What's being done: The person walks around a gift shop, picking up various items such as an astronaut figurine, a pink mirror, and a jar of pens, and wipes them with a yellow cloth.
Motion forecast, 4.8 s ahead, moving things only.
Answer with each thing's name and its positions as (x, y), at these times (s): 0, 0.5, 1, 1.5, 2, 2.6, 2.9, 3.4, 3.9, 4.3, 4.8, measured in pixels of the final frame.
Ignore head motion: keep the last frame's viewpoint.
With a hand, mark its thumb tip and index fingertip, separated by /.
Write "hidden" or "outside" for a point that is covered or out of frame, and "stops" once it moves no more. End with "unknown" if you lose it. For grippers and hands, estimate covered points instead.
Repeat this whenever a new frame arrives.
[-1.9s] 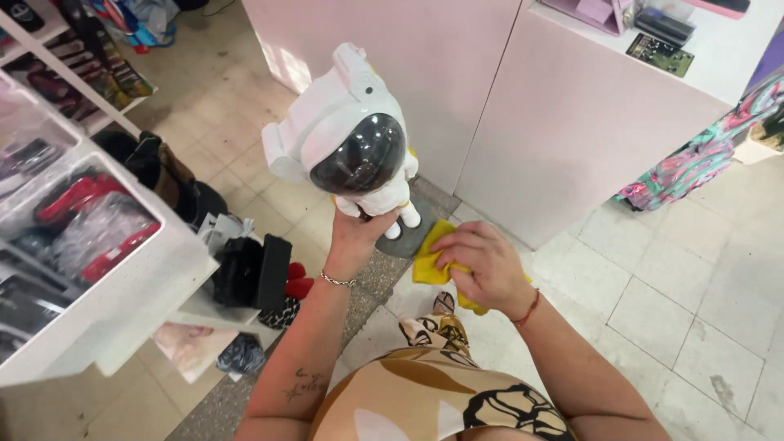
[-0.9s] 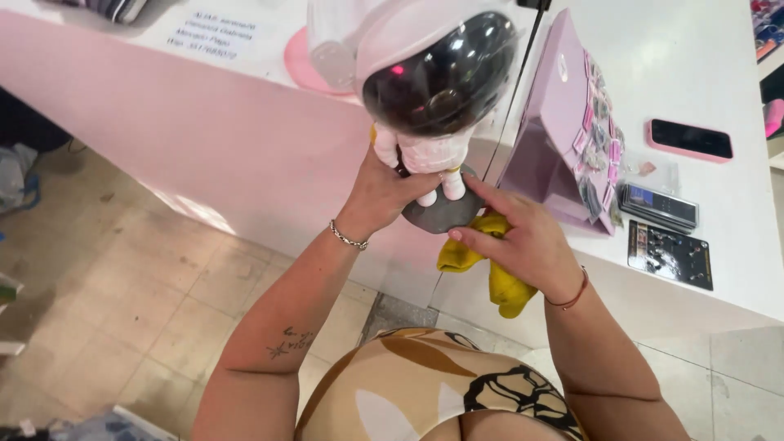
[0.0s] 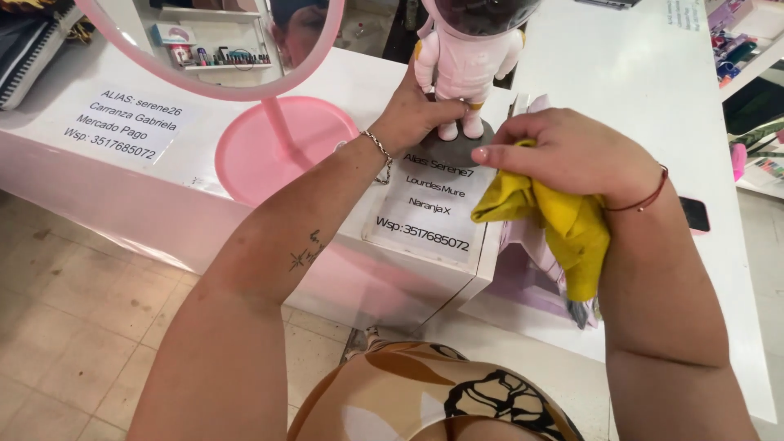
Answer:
white astronaut figurine: (468, 47) (480, 54) (471, 61) (471, 58) (457, 68) (456, 68) (439, 72) (336, 86) (294, 104) (287, 110) (280, 121)
yellow cloth: (554, 220) (558, 129) (550, 124) (551, 124) (546, 132) (556, 133) (545, 134) (459, 143) (431, 151) (433, 163) (437, 224)
pink round vanity mirror: (239, 67) (239, 67) (239, 67) (239, 67) (239, 67) (239, 67) (260, 80) (97, 105) (46, 117) (18, 140) outside
left hand: (467, 109)/(444, 25) (468, 110)/(451, 33) (469, 110)/(454, 52) (460, 109)/(451, 59) (458, 115)/(440, 56) (305, 160)/(273, 150) (287, 114)/(281, 122) (151, 127)/(150, 125) (119, 142)/(117, 147) (125, 164)/(125, 143) (126, 240)/(126, 256)
right hand: (475, 154)/(493, 169) (498, 86)/(508, 45) (489, 82)/(501, 54) (490, 81)/(502, 59) (480, 88)/(491, 67) (497, 84)/(504, 89) (486, 85)/(483, 82) (394, 92)/(393, 83) (360, 100)/(367, 93) (357, 112)/(368, 57) (419, 197)/(396, 174)

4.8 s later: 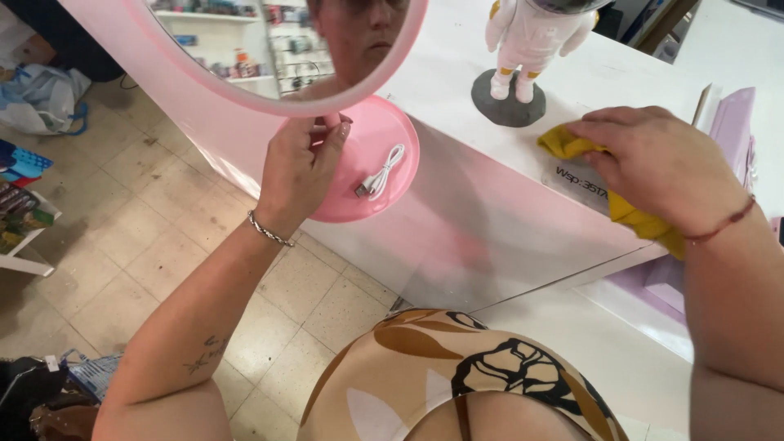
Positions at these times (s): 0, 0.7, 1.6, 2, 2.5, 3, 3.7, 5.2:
yellow cloth: (606, 184) (379, 121) outside hidden hidden hidden hidden hidden
pink round vanity mirror: (300, 74) (333, 182) outside outside outside hidden hidden hidden
left hand: (342, 125)/(336, 139) (350, 239)/(351, 235) outside outside outside unknown
right hand: (598, 152)/(573, 127) (409, 166)/(369, 113) outside unknown

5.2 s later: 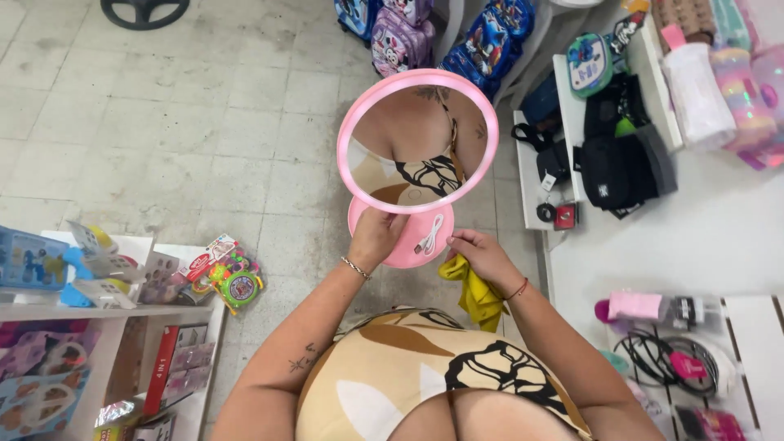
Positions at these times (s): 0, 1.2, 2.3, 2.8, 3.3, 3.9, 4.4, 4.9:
yellow cloth: (475, 292) outside outside outside outside outside outside outside
pink round vanity mirror: (415, 156) outside outside outside outside outside outside outside
left hand: (410, 207)/(408, 208) outside outside outside outside outside outside outside
right hand: (446, 238)/(443, 244) outside outside outside outside outside outside outside

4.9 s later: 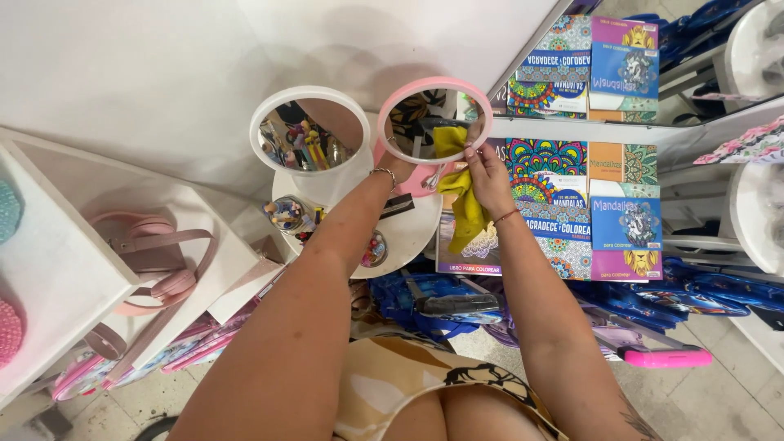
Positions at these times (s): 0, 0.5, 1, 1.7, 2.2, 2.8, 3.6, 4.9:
yellow cloth: (464, 205) (465, 209) (470, 219) (467, 217) (462, 217) (456, 288) (456, 333) outside
glass jar of colorful pens: (374, 249) (374, 249) (374, 249) (374, 249) (374, 249) (374, 249) (423, 270) outside
left hand: (418, 167)/(417, 156) (403, 182)/(414, 176) (259, 181)/(249, 164) (276, 162)/(264, 136) (263, 163)/(249, 134) (372, 304)/(373, 290) (417, 308)/(399, 247) outside
right hand: (471, 149)/(466, 143) (467, 154)/(463, 147) (467, 159)/(469, 147) (465, 156)/(472, 144) (460, 157)/(465, 145) (423, 251)/(417, 241) (414, 308)/(420, 270) outside

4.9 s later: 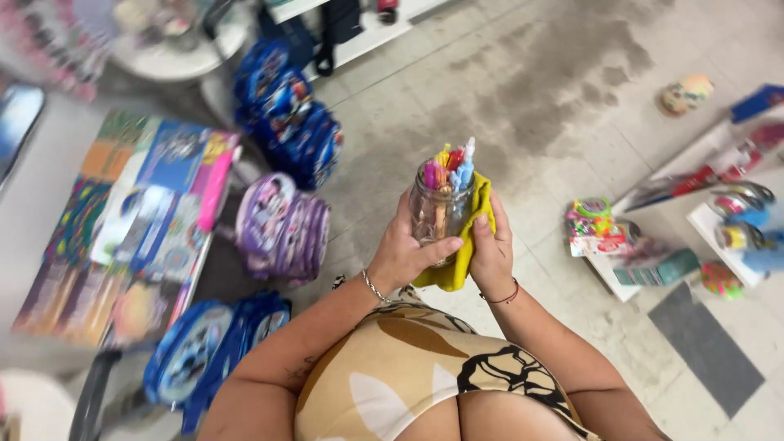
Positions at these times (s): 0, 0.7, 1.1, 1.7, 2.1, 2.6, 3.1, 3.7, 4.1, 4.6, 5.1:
yellow cloth: (466, 239) (565, 125) (701, 75) outside outside outside outside outside outside outside outside
glass jar of colorful pens: (441, 200) (623, 31) outside outside outside outside outside outside outside outside outside
left hand: (464, 246)/(429, 179) (605, 72)/(615, 12) (764, 24)/outside outside outside outside outside outside outside outside outside
right hand: (479, 215)/(487, 188) (628, 70)/(614, 71) (753, 30)/(724, 40) outside outside outside outside outside outside outside outside

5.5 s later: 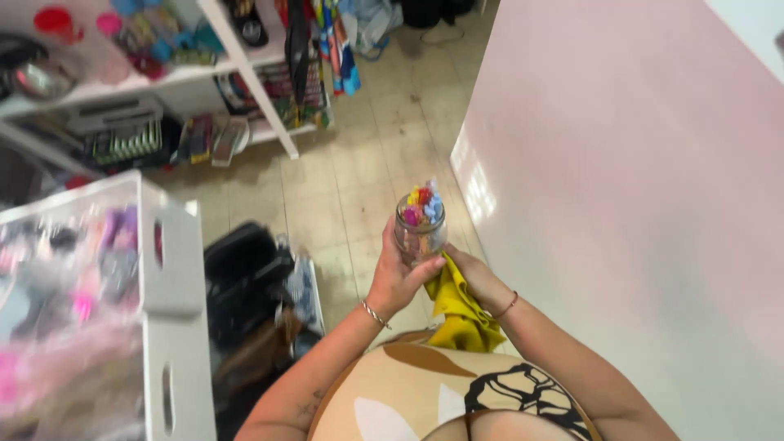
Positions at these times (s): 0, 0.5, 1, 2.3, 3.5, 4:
yellow cloth: (461, 309) (453, 80) outside outside outside outside
glass jar of colorful pens: (419, 223) (410, 24) outside outside outside outside
left hand: (454, 261)/(408, 211) (440, 42)/(398, 17) outside outside outside outside
right hand: (433, 237)/(423, 252) (421, 20)/(419, 53) outside outside outside outside

